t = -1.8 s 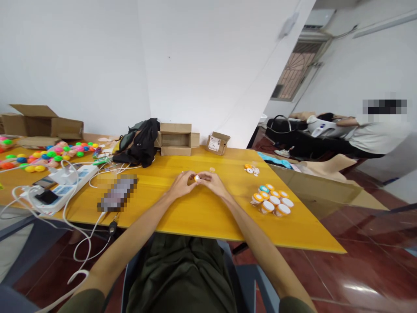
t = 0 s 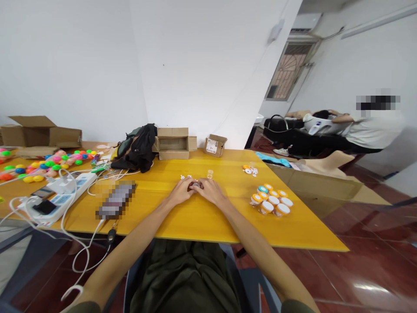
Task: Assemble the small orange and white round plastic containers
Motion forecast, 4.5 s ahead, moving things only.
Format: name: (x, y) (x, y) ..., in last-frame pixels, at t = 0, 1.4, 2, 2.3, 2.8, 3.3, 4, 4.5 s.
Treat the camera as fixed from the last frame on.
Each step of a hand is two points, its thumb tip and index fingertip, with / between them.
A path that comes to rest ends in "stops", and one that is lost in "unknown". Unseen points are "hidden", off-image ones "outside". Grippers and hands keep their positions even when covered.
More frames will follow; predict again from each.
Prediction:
small white plastic figure piece: (190, 177) (198, 176) stops
tiny white plastic part: (182, 177) (189, 177) (192, 175) stops
left hand: (195, 189)/(198, 186) (189, 178)/(185, 178) (196, 177)/(192, 176) (197, 178)/(194, 176) stops
right hand: (191, 186)/(196, 189) (197, 176)/(195, 178) (196, 175)/(196, 177) (196, 174)/(197, 177) (196, 174)/(199, 177) (196, 174)/(200, 177) (195, 177)/(197, 178) (194, 177)/(196, 178)

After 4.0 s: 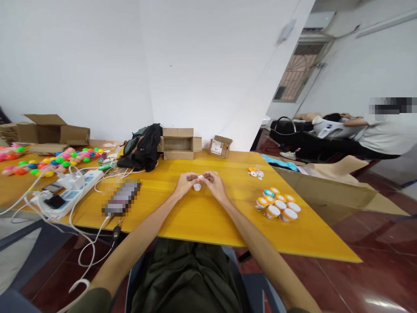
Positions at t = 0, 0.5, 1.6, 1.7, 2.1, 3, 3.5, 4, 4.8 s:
small white plastic figure piece: (201, 177) (201, 177) (207, 174) (209, 174) (207, 175) (203, 177) stops
left hand: (203, 180)/(200, 178) (203, 180)/(200, 179) (193, 175)/(195, 173) (192, 176)/(194, 172) (194, 179)/(196, 180) (201, 179)/(202, 177) (199, 178)/(202, 175) (201, 179)/(203, 176) (203, 180)/(202, 177)
right hand: (199, 178)/(201, 178) (198, 178)/(200, 179) (205, 174)/(207, 176) (207, 173)/(209, 176) (206, 174)/(207, 177) (203, 177)/(204, 178) (206, 175)/(205, 178) (206, 175)/(205, 177) (203, 179)/(202, 177)

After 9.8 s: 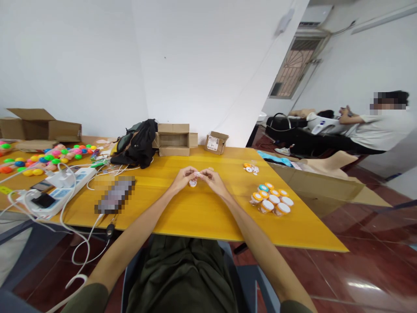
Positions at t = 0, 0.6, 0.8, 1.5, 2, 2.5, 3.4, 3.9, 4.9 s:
small white plastic figure piece: (197, 174) (198, 174) (198, 174) (191, 168) (191, 171) (196, 174) (215, 164) (199, 179) (199, 181)
left hand: (201, 173)/(197, 176) (200, 173)/(197, 176) (200, 172)/(198, 174) (195, 169)/(190, 169) (195, 169)/(194, 170) (199, 177)/(195, 175) (195, 188)/(195, 184) (199, 189)/(197, 184) (199, 189)/(197, 185)
right hand: (196, 175)/(197, 178) (197, 176)/(197, 179) (196, 175)/(197, 178) (201, 171)/(196, 176) (203, 170)/(202, 177) (199, 172)/(199, 177) (214, 163)/(214, 165) (197, 178)/(194, 181) (196, 180)/(195, 184)

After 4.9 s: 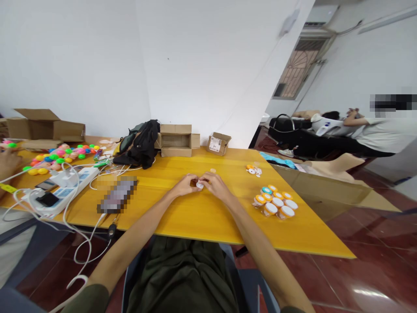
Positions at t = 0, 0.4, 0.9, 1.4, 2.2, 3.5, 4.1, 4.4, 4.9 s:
orange and white round container base: (199, 185) (200, 186) (199, 186) (200, 185) (198, 175) (200, 176) (198, 175) (199, 175) (197, 173)
left hand: (201, 190)/(199, 186) (201, 190)/(200, 186) (201, 190)/(199, 187) (202, 190)/(199, 186) (202, 179)/(199, 174) (204, 182)/(202, 175) (203, 179)/(200, 174) stops
right hand: (197, 181)/(196, 185) (198, 182)/(198, 185) (197, 183)/(197, 184) (197, 181)/(198, 181) (200, 176)/(201, 177) (199, 170)/(198, 178) (200, 170)/(199, 178) (200, 169)/(199, 180) (209, 167)/(208, 175)

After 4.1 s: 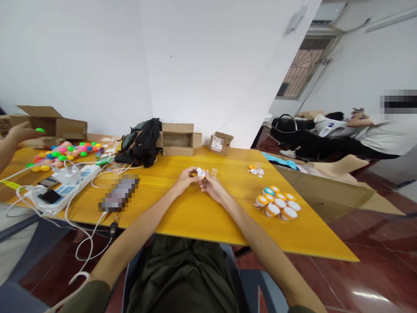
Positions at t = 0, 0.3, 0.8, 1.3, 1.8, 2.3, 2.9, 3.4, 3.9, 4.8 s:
clear plastic cap: (214, 172) (214, 172) (213, 172) (212, 176) (208, 174) (206, 175) stops
right hand: (201, 169)/(200, 178) (201, 168)/(200, 179) (210, 167)/(209, 175) (210, 176)/(210, 173) (205, 176)/(207, 170) (203, 179)/(204, 174) (203, 175)/(205, 181) (203, 174)/(205, 180) (202, 178)/(203, 177) (204, 173)/(209, 187)

